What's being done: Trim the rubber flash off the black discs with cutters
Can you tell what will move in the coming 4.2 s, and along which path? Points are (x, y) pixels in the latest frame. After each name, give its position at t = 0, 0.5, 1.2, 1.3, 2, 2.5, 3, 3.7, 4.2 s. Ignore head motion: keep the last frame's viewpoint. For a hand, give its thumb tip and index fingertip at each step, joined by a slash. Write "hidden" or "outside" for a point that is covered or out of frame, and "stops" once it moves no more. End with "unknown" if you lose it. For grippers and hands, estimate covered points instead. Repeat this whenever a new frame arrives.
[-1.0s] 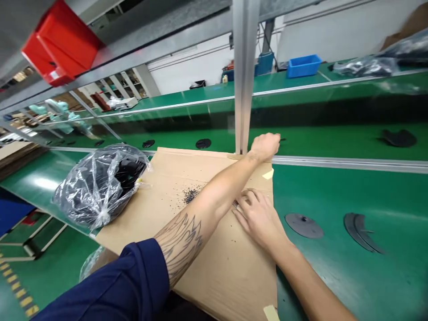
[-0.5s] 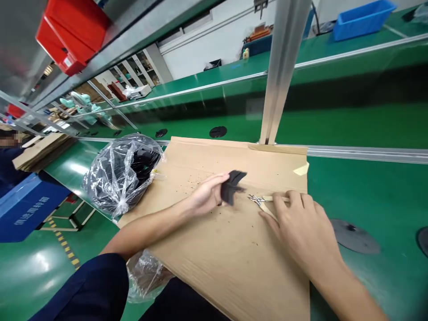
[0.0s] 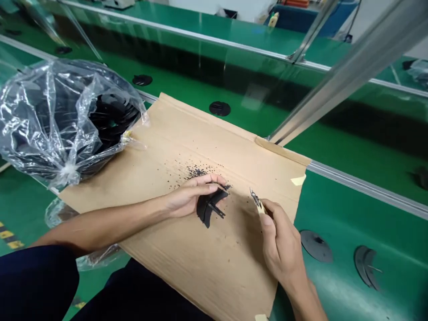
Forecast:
curved black rubber disc piece: (211, 204) (210, 201) (210, 205) (211, 203) (211, 204) (215, 219) (226, 203) (219, 193) (222, 194)
cutters with pale yellow handles: (259, 205) (246, 222) (247, 223) (248, 221) (251, 210) (246, 231) (253, 225) (238, 215) (238, 215)
left hand: (220, 187)/(222, 182) (219, 195)/(224, 180) (221, 196)/(221, 186) (221, 194)/(221, 186) (221, 200)/(230, 191) (228, 208)/(232, 203) (227, 219)/(237, 213) (216, 200)/(232, 182) (216, 200)/(231, 182)
right hand: (262, 211)/(253, 200) (239, 225)/(244, 206) (241, 220)/(245, 210) (242, 219)/(246, 208) (246, 210)/(253, 197) (235, 225)/(235, 216) (245, 217)/(246, 209) (234, 215)/(241, 200) (234, 214)/(240, 200)

